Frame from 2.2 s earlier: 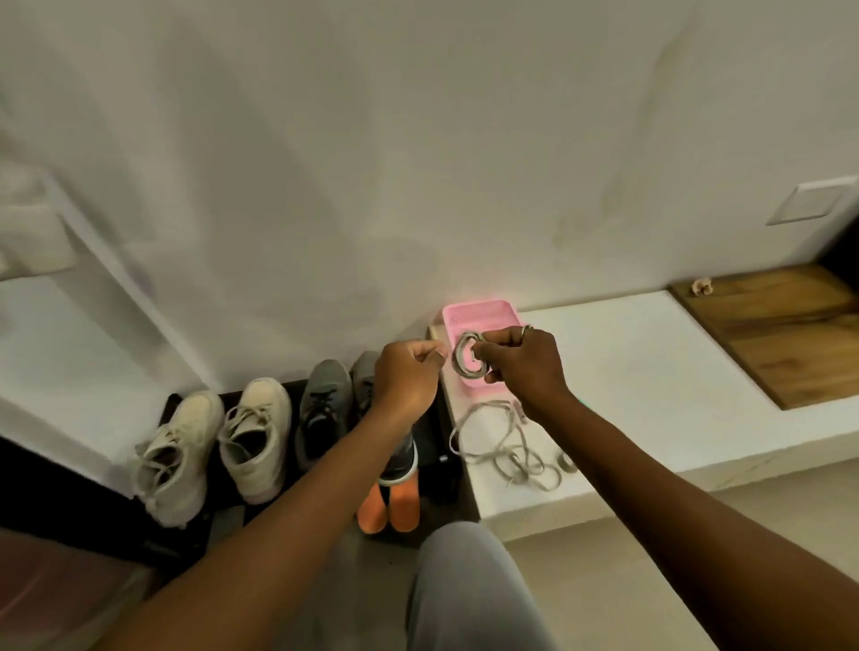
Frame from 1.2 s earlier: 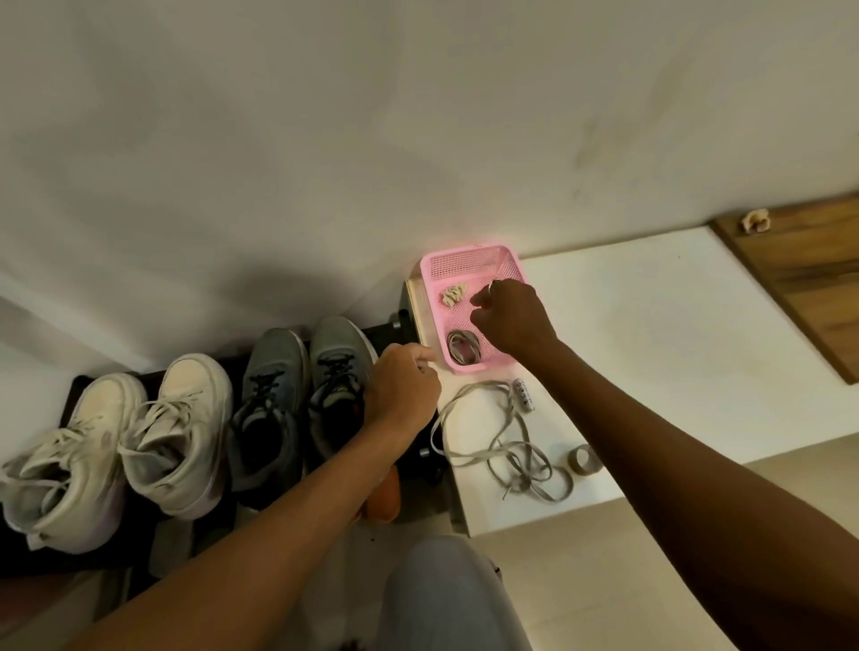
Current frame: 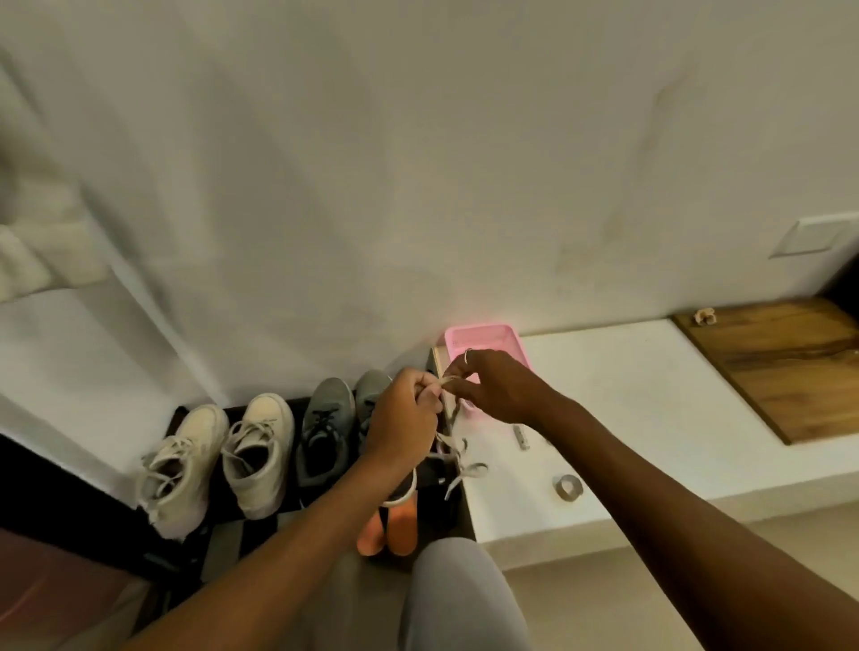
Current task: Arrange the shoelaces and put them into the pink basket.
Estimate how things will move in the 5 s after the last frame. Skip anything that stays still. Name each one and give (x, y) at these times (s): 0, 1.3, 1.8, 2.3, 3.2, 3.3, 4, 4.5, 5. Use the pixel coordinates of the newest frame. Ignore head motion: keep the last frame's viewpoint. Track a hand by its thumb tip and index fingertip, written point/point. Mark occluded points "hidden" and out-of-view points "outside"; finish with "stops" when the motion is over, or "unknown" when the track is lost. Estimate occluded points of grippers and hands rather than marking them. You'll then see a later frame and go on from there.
grey shoelace: (452, 436) (163, 513) (84, 506) outside outside outside outside outside outside
left hand: (429, 382)/(438, 390) (46, 546)/(73, 447) (76, 479)/(118, 523) (124, 549)/(157, 473) outside/(80, 475) outside/(83, 473) (163, 539)/(162, 404) outside outside
right hand: (442, 382)/(448, 388) (253, 440)/(264, 461) (239, 442)/(243, 463) (73, 524)/(136, 545) (94, 463)/(53, 431) (79, 471)/(19, 450) (107, 484)/(146, 605) (80, 482)/(79, 600) outside

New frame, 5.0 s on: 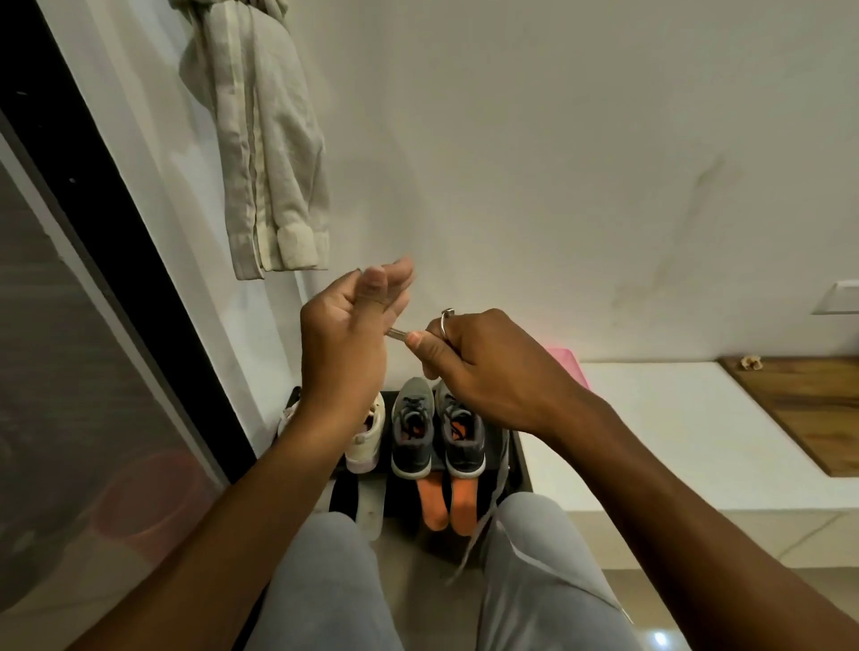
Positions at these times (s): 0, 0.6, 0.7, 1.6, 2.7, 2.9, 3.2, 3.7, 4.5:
grey shoelace: (400, 334) (446, 322) (439, 296) (459, 374) (471, 345) (482, 355) (445, 309) (409, 316) (397, 327)
left hand: (374, 267)/(404, 274) (433, 284)/(428, 348) (392, 258)/(399, 320) (466, 327)/(483, 386) (454, 314)/(472, 360) (475, 328)/(465, 381) (414, 268)/(431, 316) (375, 264)/(409, 279) (369, 297)/(401, 295)
right hand: (405, 332)/(428, 377) (470, 278)/(514, 338) (466, 280)/(503, 347) (488, 270)/(489, 349) (481, 272)/(493, 344) (489, 263)/(502, 341) (456, 289)/(465, 351) (416, 345)/(433, 370) (410, 342)/(423, 375)

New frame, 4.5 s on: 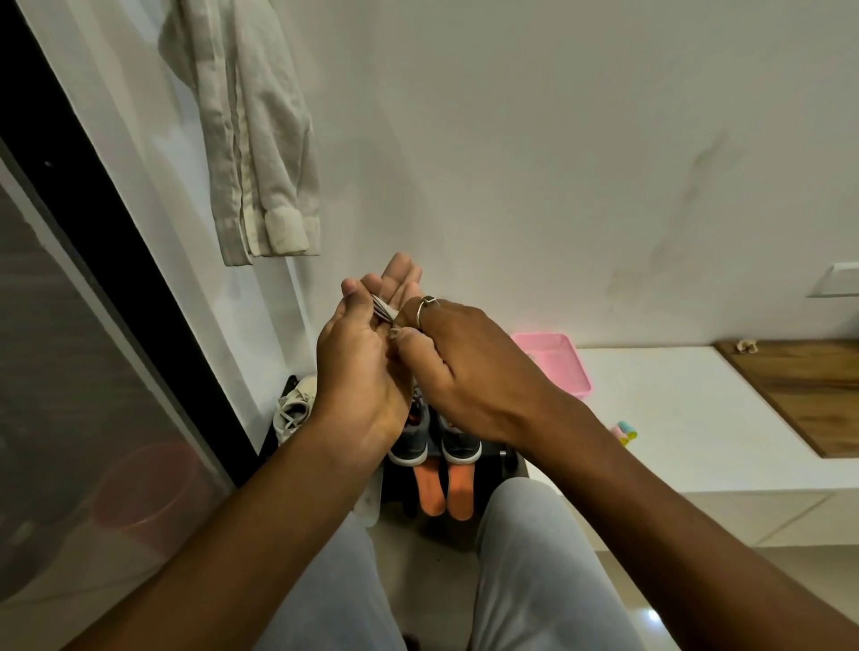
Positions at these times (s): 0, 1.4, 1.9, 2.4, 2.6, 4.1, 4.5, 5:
grey shoelace: (385, 311) hidden (379, 303) (422, 304) (402, 311) (386, 296) (375, 291) (388, 298)
left hand: (357, 281)/(389, 278) (422, 303)/(435, 302) (356, 279)/(387, 273) (410, 293)/(434, 285) (378, 288)/(401, 281) (351, 270)/(371, 268) (339, 268)/(359, 263) (355, 271)/(379, 266)
right hand: (398, 326)/(412, 361) (419, 310)/(421, 325) (390, 334)/(390, 314) (407, 300)/(421, 299) (403, 316)/(400, 290) (411, 329)/(412, 318) (412, 333)/(393, 307) (400, 318)/(404, 282)

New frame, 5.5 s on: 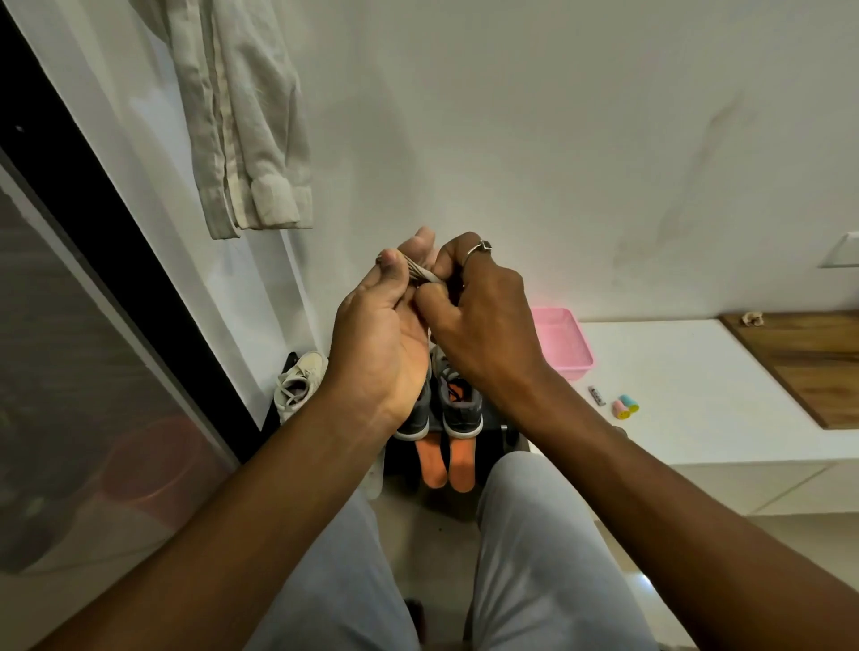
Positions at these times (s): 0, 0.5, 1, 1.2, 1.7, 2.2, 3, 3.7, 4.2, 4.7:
grey shoelace: (423, 274) (409, 286) (400, 278) (410, 288) (430, 285) (447, 310) (514, 328) (559, 340) (543, 357) (543, 363)
left hand: (396, 253)/(430, 242) (395, 268)/(415, 259) (394, 269)/(414, 259) (391, 271)/(414, 259) (424, 291)/(452, 286) (417, 295)/(421, 309) (510, 296)/(513, 294) (562, 333)/(557, 330) (540, 343)/(539, 342) (537, 342)/(533, 342)
right hand: (427, 286)/(439, 284) (426, 293)/(408, 279) (402, 284)/(405, 301) (399, 302)/(402, 297) (444, 294)/(451, 318) (475, 305)/(471, 322) (524, 324)/(523, 336) (569, 329)/(563, 332) (543, 351)/(553, 349) (548, 352)/(548, 355)

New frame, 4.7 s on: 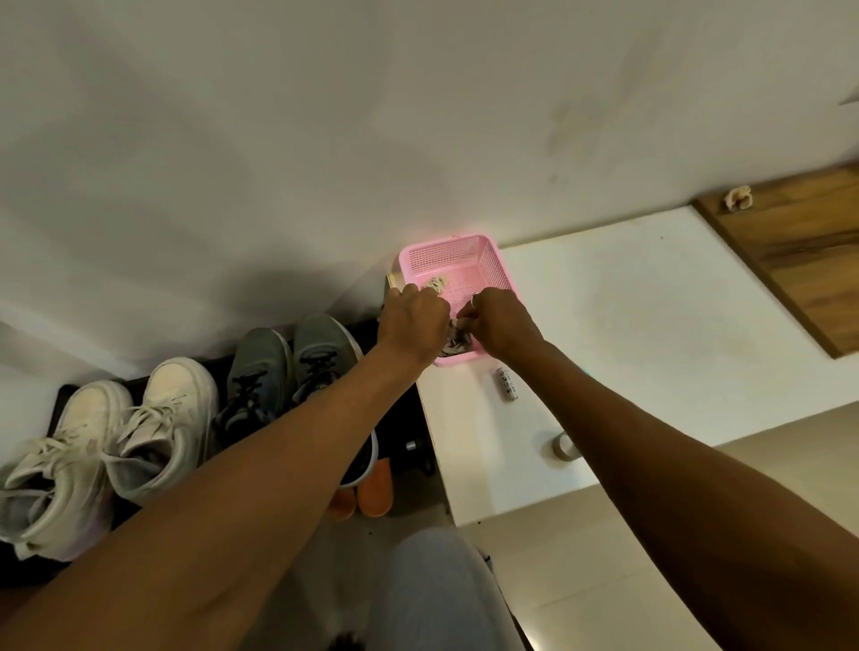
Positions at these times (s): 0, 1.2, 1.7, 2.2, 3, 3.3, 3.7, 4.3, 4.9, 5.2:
small grey battery: (506, 384) (506, 385) (498, 372) (470, 305) (430, 290) (427, 291) (423, 302) stops
small grey battery: (536, 375) (536, 375) (536, 375) (536, 375) (536, 375) (536, 375) (536, 375) (535, 369) (518, 366) (489, 329)
left hand: (442, 310)/(437, 307) (442, 380)/(440, 369) (423, 364)/(426, 352) (419, 333)/(408, 327) (412, 326)/(400, 318) (413, 326)/(400, 318) (413, 324)/(403, 318) (419, 326)/(408, 320) stops
right hand: (461, 321)/(462, 322) (504, 382)/(526, 406) (497, 384)/(519, 394) (461, 311)/(471, 309) (423, 300)/(431, 293) (422, 302)/(432, 285) (468, 280)/(471, 274) (528, 367)/(546, 368) (516, 376)/(523, 374) (487, 332)/(494, 329)

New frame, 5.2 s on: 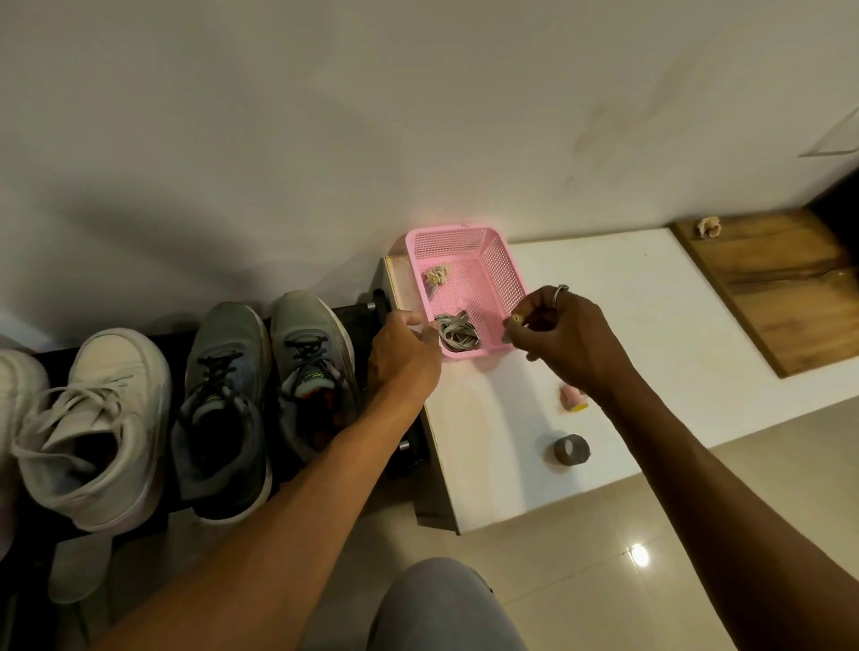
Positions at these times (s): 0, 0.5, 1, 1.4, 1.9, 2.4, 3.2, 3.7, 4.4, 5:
small grey battery: (513, 326) (443, 291) (435, 298) stops
small teal and yellow toy: (582, 383) (582, 383) (582, 383) (582, 383) (582, 383) (582, 383) (564, 315) (474, 282) (468, 277) (475, 279)
right hand: (510, 329)/(519, 326) (440, 298)/(448, 296) (430, 301)/(438, 301) (433, 301)/(442, 299) (454, 301)/(470, 290) (587, 358)/(584, 349) (569, 305)/(570, 288) (476, 272)/(480, 260) (470, 271)/(479, 255) (566, 336)/(566, 325)

